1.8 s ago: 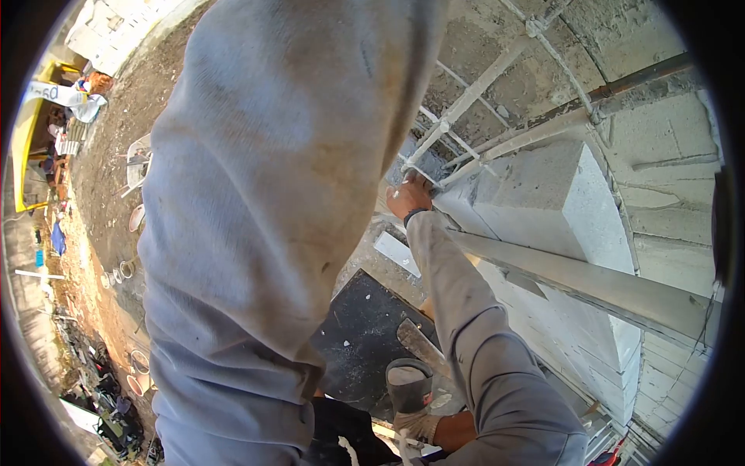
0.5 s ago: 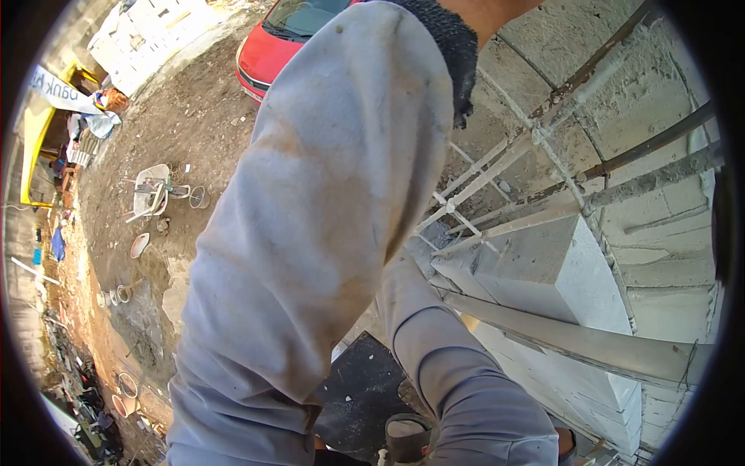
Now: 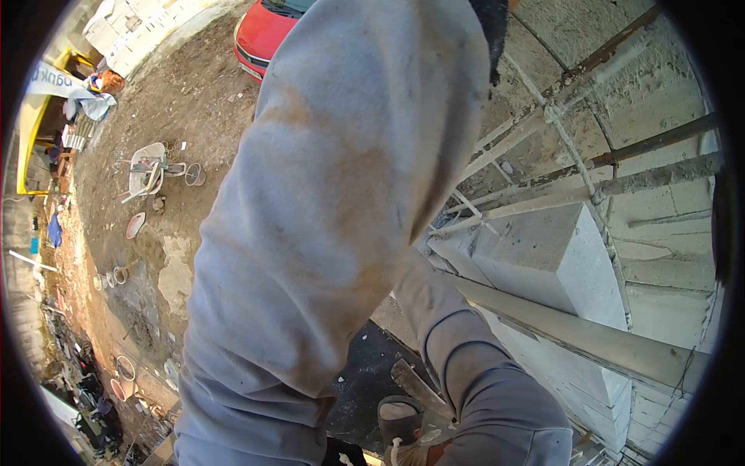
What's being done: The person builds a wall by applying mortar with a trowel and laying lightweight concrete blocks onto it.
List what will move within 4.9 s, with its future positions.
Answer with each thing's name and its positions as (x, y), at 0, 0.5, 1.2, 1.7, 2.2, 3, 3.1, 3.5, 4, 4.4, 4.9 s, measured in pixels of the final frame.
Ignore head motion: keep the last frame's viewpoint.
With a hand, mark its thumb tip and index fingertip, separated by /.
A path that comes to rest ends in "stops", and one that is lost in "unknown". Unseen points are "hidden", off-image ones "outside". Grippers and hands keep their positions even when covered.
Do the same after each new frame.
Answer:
right hand: (337, 211)/(343, 191) (262, 225)/(277, 180) unknown

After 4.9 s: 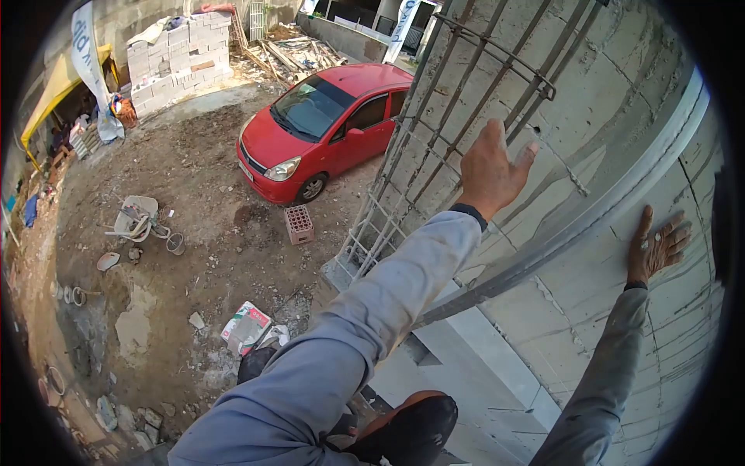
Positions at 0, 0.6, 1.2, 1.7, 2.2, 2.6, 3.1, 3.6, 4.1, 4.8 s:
left hand: (534, 147)/(501, 137) (529, 149)/(493, 126) (526, 145)/(489, 123) (528, 143)/(501, 130) (528, 138)/(503, 136) (497, 130)/(493, 111) (506, 162)/(517, 154) (533, 144)/(514, 142) (515, 139)/(498, 132) (523, 137)/(513, 128)

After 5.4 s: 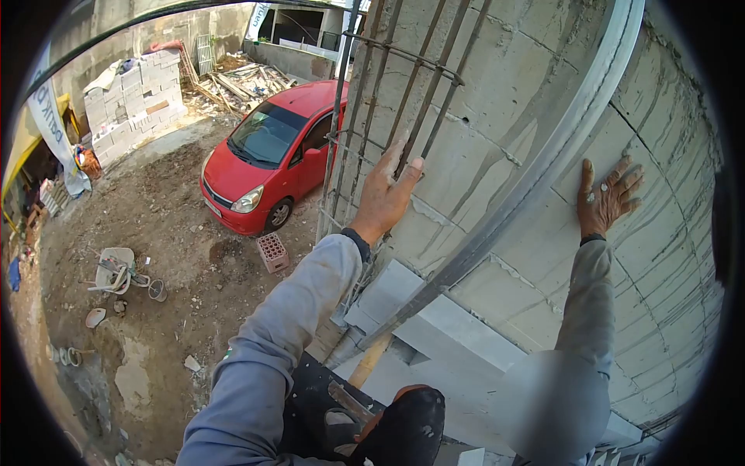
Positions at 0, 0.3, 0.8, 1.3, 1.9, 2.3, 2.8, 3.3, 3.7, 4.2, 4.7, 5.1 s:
hand saw with reddish handle: (354, 405) (354, 405) (354, 405) (373, 418) (323, 402) (314, 400) (327, 396) (382, 394) stops
short white lightweight concrete block: (463, 456) (463, 456) (463, 456) (463, 456) (463, 456) (463, 456) (463, 456) (463, 456) (455, 465) (459, 464) outside outside
left hand: (421, 162)/(402, 136) (400, 197)/(386, 175) (372, 298)/(369, 295) (339, 357)/(335, 354) (292, 358)/(289, 354) (292, 391)/(285, 385) (314, 407)/(310, 396) (321, 385)/(314, 376) (349, 374)/(346, 368) (371, 405)/(365, 400) (391, 393)/(387, 388) (405, 407)/(404, 403)
right hand: (585, 162)/(628, 155) (583, 166)/(627, 156) (415, 428)/(419, 424) (392, 433)/(394, 426) (351, 406)/(347, 400) (337, 396)/(332, 391) (333, 397)/(327, 393) (416, 418)/(429, 403) outside outside outside outside

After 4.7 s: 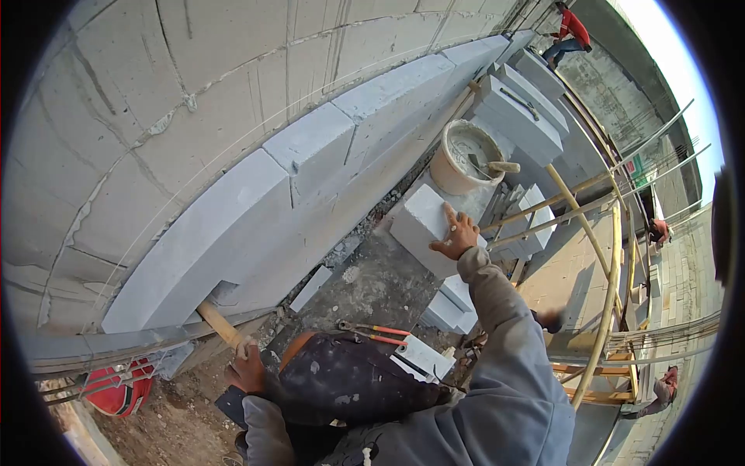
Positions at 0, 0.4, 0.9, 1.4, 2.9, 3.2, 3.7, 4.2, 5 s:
short white lightweight concrete block: (431, 230) (443, 215) (453, 217) stops
red-handled cutting pliers: (371, 332) (371, 332) (361, 327) (390, 284) (428, 263) stops
left hand: (250, 347)/(248, 343) (261, 354)/(259, 347) (263, 356)/(265, 351) (265, 342)/(267, 341) (197, 304)/(206, 310) (204, 247)/(212, 257) (325, 191)/(322, 200) (326, 195)/(321, 203) (278, 164)/(289, 197)
right hand: (432, 250)/(444, 205) (444, 232)/(459, 199) (376, 338)/(373, 323) (410, 279)/(410, 271) (458, 347)/(461, 348) (506, 280)/(512, 283) (505, 157)/(506, 152) (500, 156)/(503, 154) (493, 159)/(500, 158)

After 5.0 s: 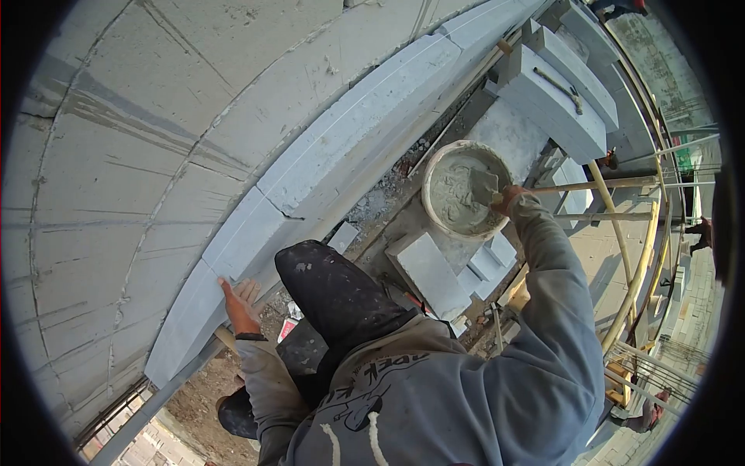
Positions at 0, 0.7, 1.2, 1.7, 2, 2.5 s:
mortar trowel with wooden handle: (488, 190) (482, 210) (492, 206) (489, 197) (482, 207) (439, 190)
left hand: (218, 281)/(246, 281) (220, 279)/(248, 281) (221, 279)/(247, 280) (221, 280)/(248, 281) (220, 279)/(247, 279) (239, 306)/(252, 314)
right hand: (495, 206)/(508, 199) (489, 230)/(494, 236) (496, 239)/(497, 248) (488, 236)/(486, 245) (482, 238)/(481, 245) (455, 246)/(456, 249)

